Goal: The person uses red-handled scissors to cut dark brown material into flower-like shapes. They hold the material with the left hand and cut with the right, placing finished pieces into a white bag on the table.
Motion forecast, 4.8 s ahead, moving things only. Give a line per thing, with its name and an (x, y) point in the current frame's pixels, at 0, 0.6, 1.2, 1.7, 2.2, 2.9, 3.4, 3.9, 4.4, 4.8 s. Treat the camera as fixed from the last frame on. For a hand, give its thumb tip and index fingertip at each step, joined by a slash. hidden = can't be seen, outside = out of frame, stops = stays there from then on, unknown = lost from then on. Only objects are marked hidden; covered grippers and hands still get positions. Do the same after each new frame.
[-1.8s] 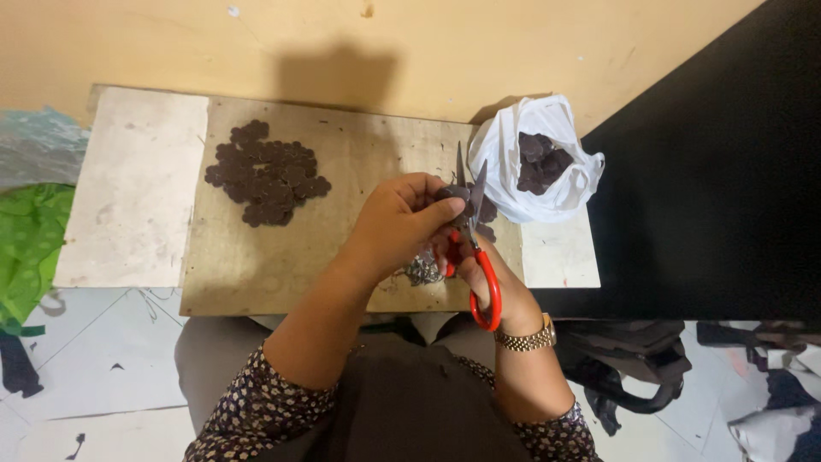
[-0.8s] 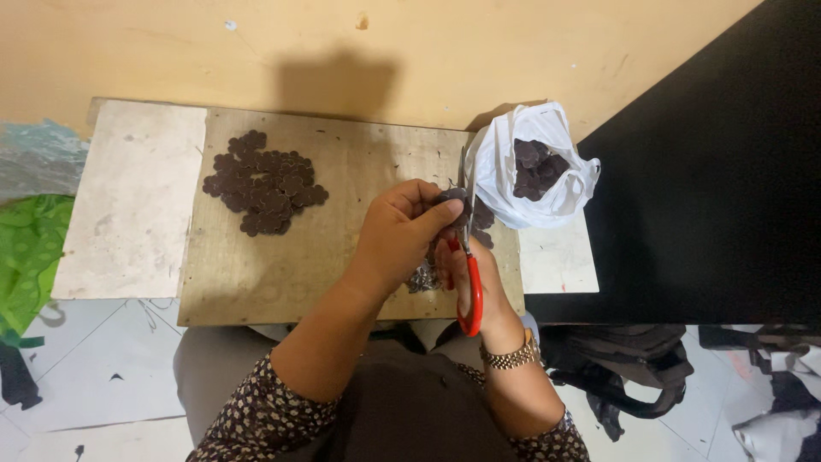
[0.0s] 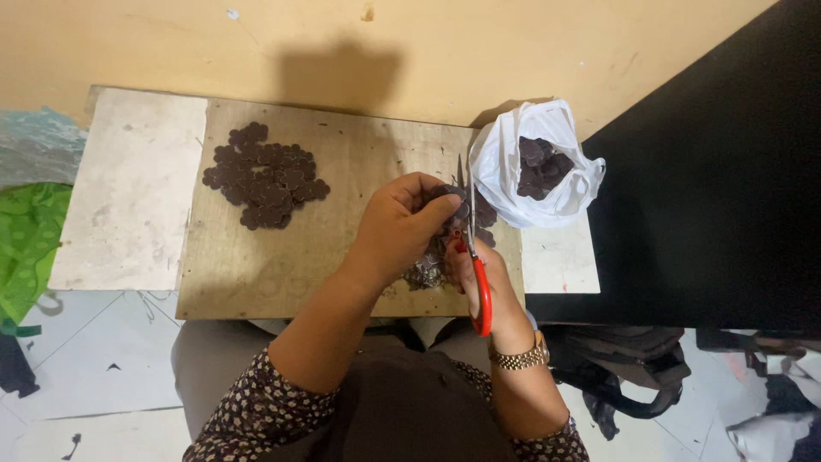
dark brown flower-shaped piece: (446, 198) (445, 195) (448, 194) (461, 195) stops
left hand: (452, 200)/(453, 201) (451, 199)/(452, 199) (452, 201)/(458, 195) (463, 207)/(463, 188) (467, 211)/(459, 191) (468, 206)/(461, 189) (466, 211)/(458, 191) stops
right hand: (465, 258)/(453, 267) (461, 257)/(452, 270) (470, 253)/(454, 264) (469, 272)/(444, 262) (469, 280)/(449, 267) (474, 273)/(450, 266) (476, 269)/(459, 275) (479, 276)/(457, 275) (474, 280)/(444, 256) (477, 280)/(442, 253)

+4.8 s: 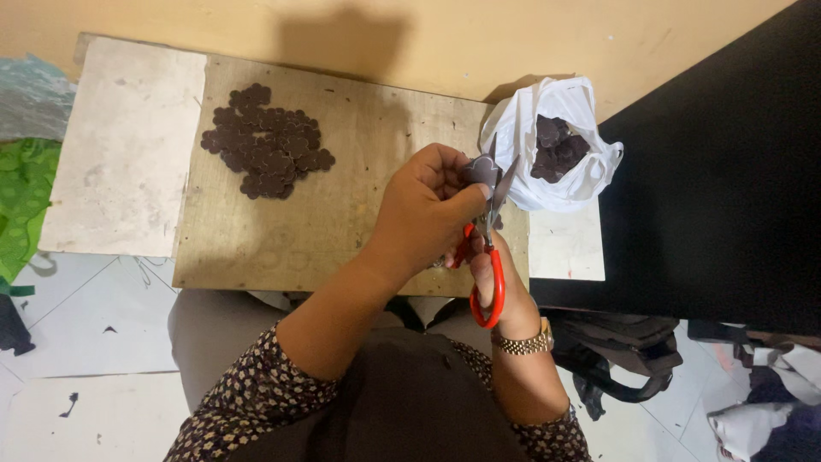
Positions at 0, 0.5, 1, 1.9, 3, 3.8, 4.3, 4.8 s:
dark brown flower-shaped piece: (480, 175) (481, 175) (477, 174) (474, 175) (486, 190) (477, 190) (475, 188) (487, 198)
left hand: (481, 189)/(471, 174) (479, 189)/(470, 174) (479, 188)/(470, 175) (474, 191)/(469, 164) (477, 191)/(476, 197) (475, 202)/(467, 184) (479, 201)/(472, 190) (486, 205)/(483, 208)
right hand: (486, 263)/(450, 233) (495, 271)/(446, 234) (486, 263)/(456, 242) (487, 254)/(470, 257) (506, 268)/(460, 256) (488, 274)/(464, 253) (487, 269)/(460, 243) (506, 273)/(463, 254)

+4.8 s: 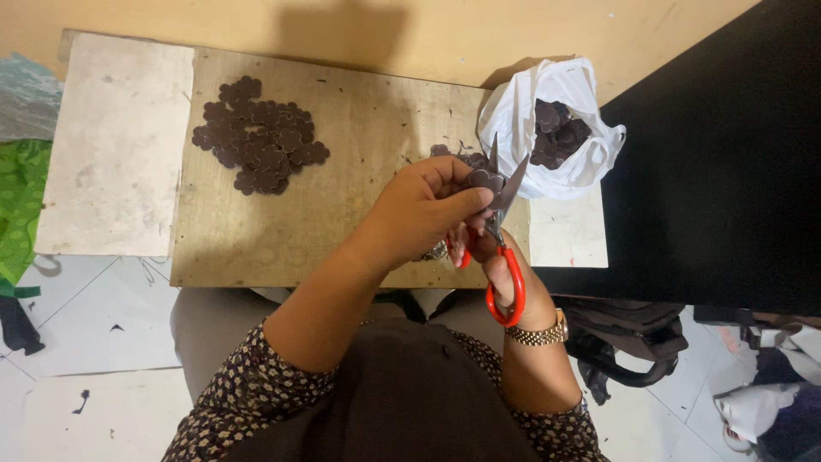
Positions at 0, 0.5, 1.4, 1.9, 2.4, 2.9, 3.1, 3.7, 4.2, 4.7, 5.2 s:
red-handled scissors: (494, 231) (491, 227) (487, 230) (488, 226) (488, 227) (486, 228) (487, 228) (486, 226) (488, 229) (488, 228) (481, 217)
dark brown flower-shaped piece: (484, 187) (485, 187) (477, 189) (477, 183) (470, 181) (464, 181) (462, 180) (471, 173) (472, 174) (469, 172) (468, 162)
left hand: (483, 195)/(480, 198) (491, 195)/(480, 195) (481, 196)/(478, 201) (481, 191)/(478, 193) (476, 191)/(476, 185) (471, 185)/(471, 184) (469, 185)/(469, 179) (472, 179)/(474, 184) (476, 179)/(474, 185) (472, 179)/(473, 183) (470, 172)/(470, 156)
right hand: (504, 265)/(461, 245) (493, 246)/(458, 228) (492, 251)/(454, 231) (488, 243)/(456, 226) (485, 241)/(468, 250) (480, 240)/(458, 232) (481, 238)/(458, 236) (481, 252)/(455, 251) (489, 244)/(465, 254) (487, 239)/(464, 247) (478, 236)/(452, 234)

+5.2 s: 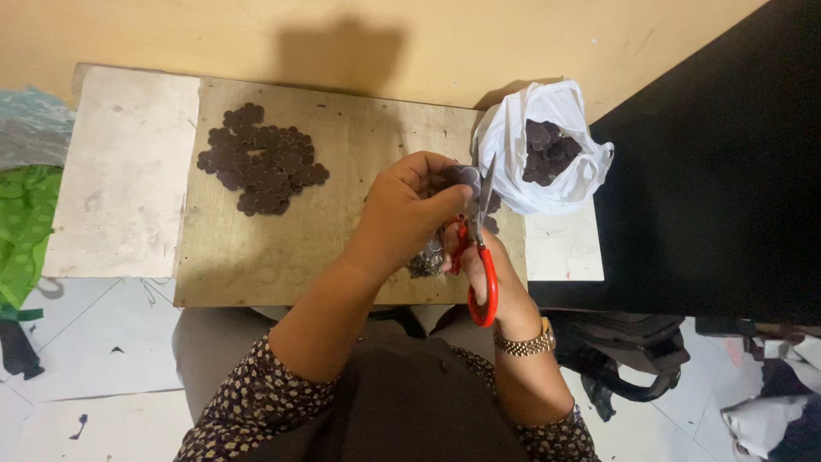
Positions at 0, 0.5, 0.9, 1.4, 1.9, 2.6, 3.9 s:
dark brown flower-shaped piece: (462, 181) (460, 182) (460, 185) (459, 184) (454, 192) (456, 194) (459, 200)
left hand: (464, 190)/(464, 175) (463, 193)/(460, 180) (463, 196)/(457, 176) (459, 194)/(446, 162) (456, 204)/(439, 170) (462, 198)/(450, 187) (464, 206)/(460, 200)
right hand: (473, 252)/(448, 250) (475, 256)/(459, 259) (475, 257)/(461, 260) (474, 257)/(465, 267) (470, 267)/(454, 260) (473, 265)/(454, 265) (478, 262)/(459, 269)

